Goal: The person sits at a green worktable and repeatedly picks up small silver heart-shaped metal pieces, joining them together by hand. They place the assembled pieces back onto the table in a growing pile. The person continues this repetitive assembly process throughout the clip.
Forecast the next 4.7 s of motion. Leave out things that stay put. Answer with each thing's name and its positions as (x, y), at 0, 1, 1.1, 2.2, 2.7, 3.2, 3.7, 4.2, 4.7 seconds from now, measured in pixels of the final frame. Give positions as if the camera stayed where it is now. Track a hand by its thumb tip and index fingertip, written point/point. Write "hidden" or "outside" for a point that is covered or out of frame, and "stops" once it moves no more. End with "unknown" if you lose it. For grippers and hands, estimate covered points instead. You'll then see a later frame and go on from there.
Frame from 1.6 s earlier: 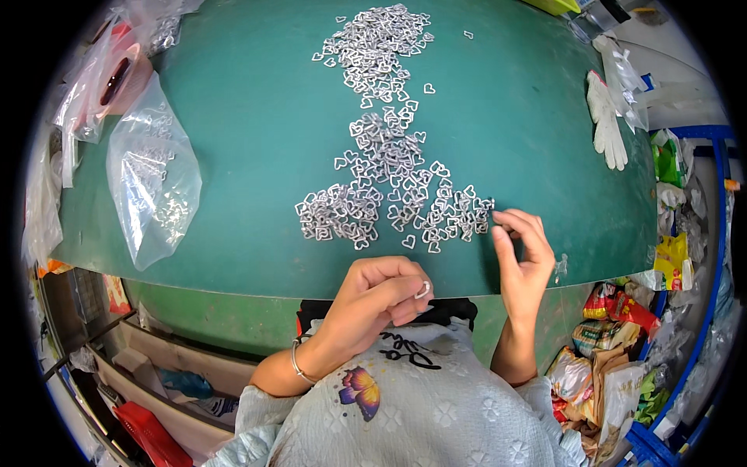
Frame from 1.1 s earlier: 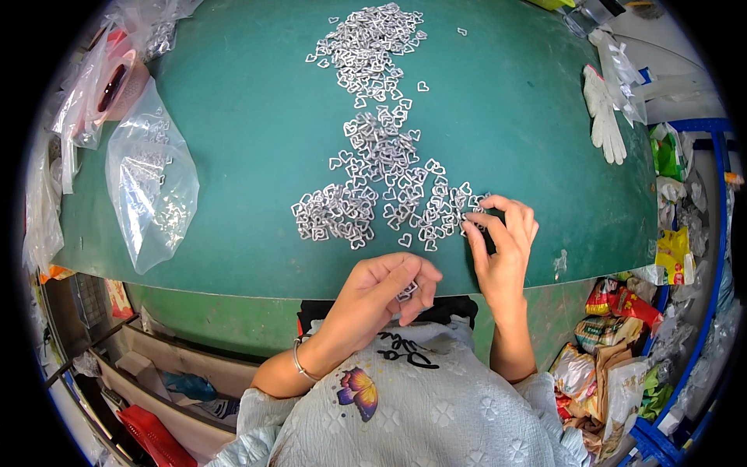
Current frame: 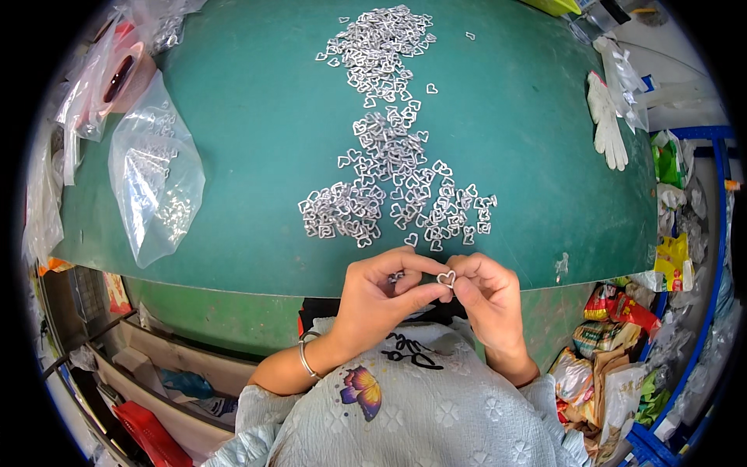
bunch of silver metal hearts: (397, 277) (416, 276) (415, 276) (412, 285) (431, 290) (415, 271) (409, 278) (419, 287) (409, 278)
silver metal heart: (469, 236) (466, 236) (468, 238) (454, 287) hidden hidden hidden hidden hidden
silver metal heart: (493, 201) (493, 201) (493, 201) (493, 201) (493, 201) (459, 275) (453, 282) hidden hidden
silver metal heart: hidden hidden hidden hidden hidden (483, 231) (483, 231) (482, 227) (489, 258)
left hand: (442, 296)/(443, 272) (405, 245)/(434, 269) (407, 246)/(436, 271) (444, 294)/(446, 284) (433, 289)/(458, 286) (450, 288)/(456, 260) (444, 295)/(452, 270) (422, 266)/(436, 273) (445, 285)/(450, 272)
right hand: (457, 277)/(447, 279) (466, 245)/(476, 227) (468, 243)/(477, 227) (453, 289)/(461, 276) (503, 210)/(503, 197) (462, 278)/(468, 263) (455, 290)/(458, 272) (478, 239)/(488, 225) (495, 251)/(492, 250)

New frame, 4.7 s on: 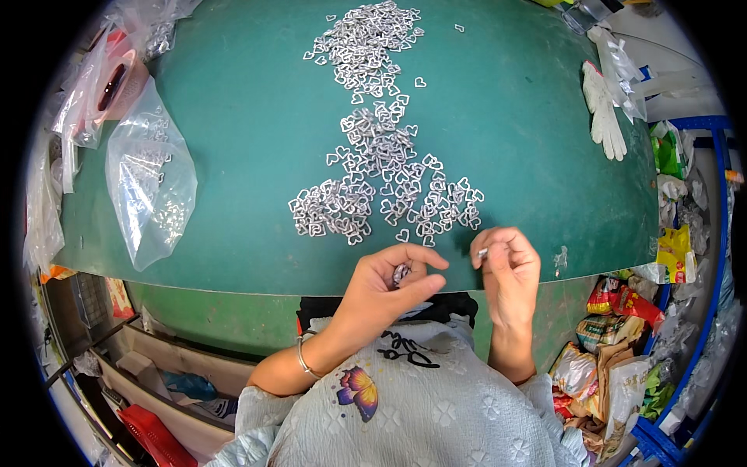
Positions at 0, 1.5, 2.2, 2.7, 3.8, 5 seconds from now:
silver metal heart: hidden hidden (473, 223) (473, 223) (447, 276) hidden
left hand: (437, 281)/(442, 267) (419, 271)/(434, 270) (440, 282)/(445, 265) (441, 291)/(445, 265) (444, 290)/(447, 273) (438, 277)/(442, 261)
right hand: (489, 245)/(486, 244) (486, 224)/(493, 206) (449, 272)/(450, 261) (454, 278)/(456, 262) (451, 284)/(459, 275) (463, 258)/(467, 245)

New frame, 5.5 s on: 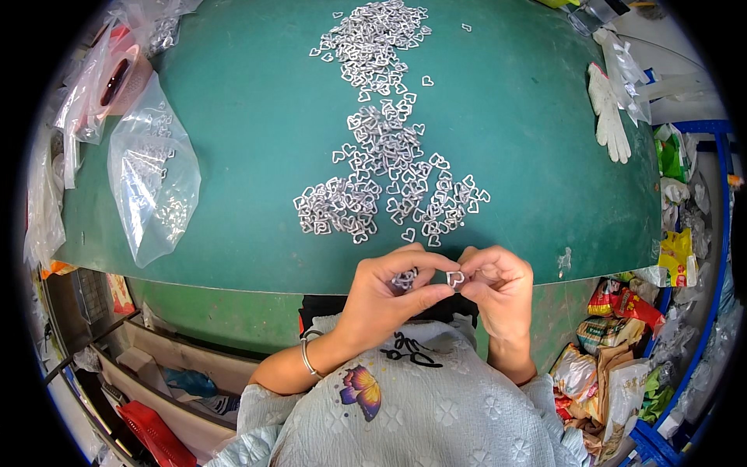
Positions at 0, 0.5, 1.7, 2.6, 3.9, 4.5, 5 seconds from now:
bunch of silver metal hearts: (404, 280) (405, 282) (426, 306) (404, 273) (393, 271) (401, 270) (404, 277)
silver metal heart: hidden hidden hidden hidden (460, 258) (452, 262) (446, 274)
left hand: (447, 294)/(452, 272) (449, 297)/(454, 278) (428, 296)/(439, 318) (443, 287)/(450, 260) (423, 263)/(438, 266) (432, 276)/(438, 254) (434, 271)/(449, 287)
right hand: (456, 286)/(463, 269) (455, 291)/(461, 272) (477, 212)/(483, 193) (453, 268)/(446, 270) (466, 264)/(460, 242) (450, 271)/(453, 250) (445, 270)/(450, 265)

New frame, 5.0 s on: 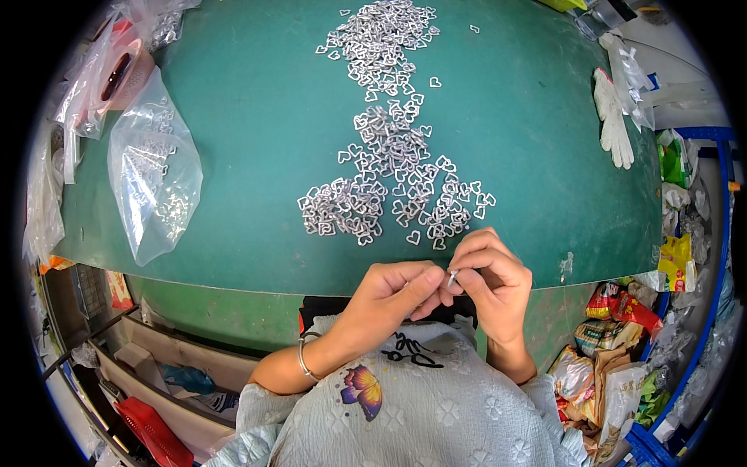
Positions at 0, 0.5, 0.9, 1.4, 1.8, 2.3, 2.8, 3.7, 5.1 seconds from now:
bunch of silver metal hearts: (409, 280) (413, 287) (420, 288) (415, 297) (398, 277) stops
silver metal heart: hidden hidden hidden (468, 214) (445, 265) (447, 274) (447, 276) hidden hidden
silver metal heart: hidden hidden hidden hidden hidden hidden hidden (456, 223) (446, 272)
left hand: (439, 275)/(453, 291) (444, 278)/(457, 297) (446, 288)/(458, 298) (442, 276)/(459, 284) (434, 265)/(444, 264) (435, 278)/(449, 266) (434, 277)/(441, 287) (411, 248)/(426, 255) (439, 287)/(442, 262)
right hand: (451, 274)/(455, 269) (452, 275)/(454, 274) (473, 229)/(477, 218) (476, 220)/(480, 210) (455, 267)/(459, 260) (447, 277)/(455, 259) (444, 283)/(452, 275) (466, 231)/(469, 223) (454, 271)/(449, 267)

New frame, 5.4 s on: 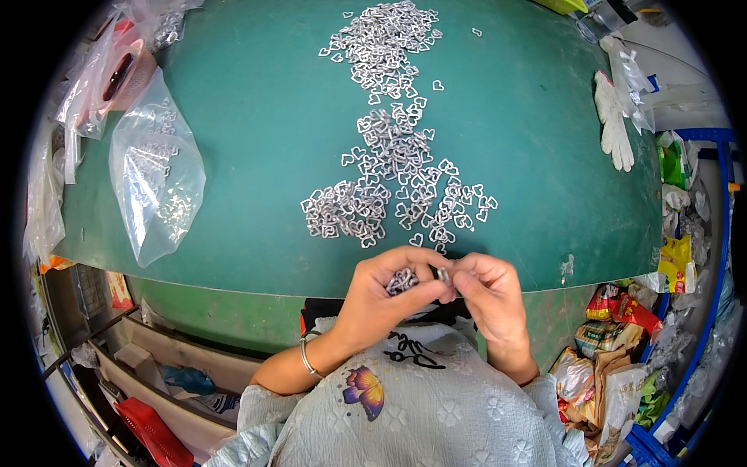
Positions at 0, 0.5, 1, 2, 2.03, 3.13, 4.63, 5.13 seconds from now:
bunch of silver metal hearts: (402, 281) (384, 280) (393, 276) (395, 282) (396, 282) (368, 278) (373, 280) (373, 281)
silver metal heart: hidden (445, 241) (453, 267) (445, 274) (442, 275) hidden hidden hidden
silver metal heart: hidden hidden hidden hidden hidden (454, 227) (429, 272) (431, 273)
left hand: (440, 283)/(444, 263) (387, 241)/(401, 271) (440, 284)/(441, 258) (439, 285)/(439, 266) (438, 284)/(437, 267) (402, 266)/(417, 276) (413, 282)/(412, 268) (416, 285)/(413, 271)
right hand: (453, 279)/(448, 277) (443, 247)/(451, 235) (462, 260)/(462, 255) (447, 279)/(449, 269) (445, 280)/(447, 272) (459, 230)/(460, 220) (426, 286)/(431, 255) (429, 287)/(432, 259)

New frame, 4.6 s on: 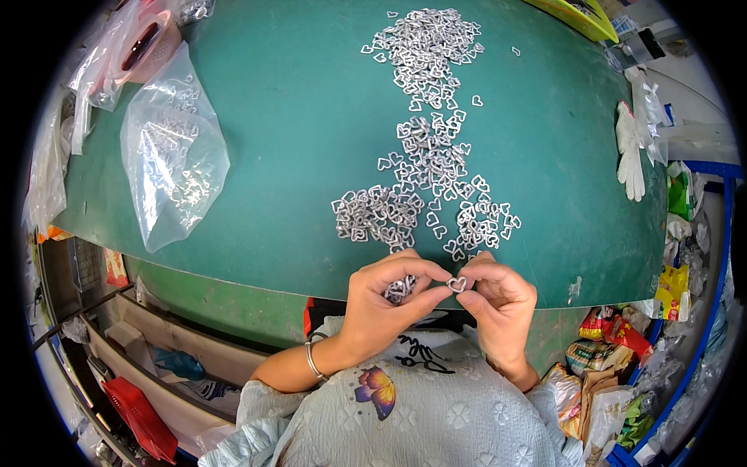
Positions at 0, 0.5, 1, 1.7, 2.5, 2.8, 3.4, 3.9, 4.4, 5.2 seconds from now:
bunch of silver metal hearts: (400, 288) (402, 290) (403, 293) (402, 289) (339, 298) (325, 282) (359, 282) (365, 286) (370, 280) (357, 275)
silver metal heart: hidden hidden hidden hidden hidden hidden (414, 263) (405, 274) (406, 278) (388, 275)
small heap of silver hearts: (396, 214) (396, 214) (396, 214) (396, 214) (387, 212) (449, 221) (439, 218) stops
left hand: (440, 293)/(441, 280) (443, 296)/(442, 283) (445, 297)/(448, 282) (438, 282)/(455, 288) (336, 264)/(366, 274) (343, 266)/(368, 262) (395, 284)/(398, 258) (402, 285)/(408, 258) (401, 288)/(414, 267) (376, 271)/(395, 267)
right hand: (452, 298)/(461, 269) (456, 299)/(462, 273) (455, 302)/(463, 277) (448, 298)/(458, 272) (391, 244)/(386, 214) (442, 232)/(442, 222) (423, 264)/(415, 263) (408, 283)/(413, 270) (417, 289)/(413, 277) (415, 262)/(418, 247)

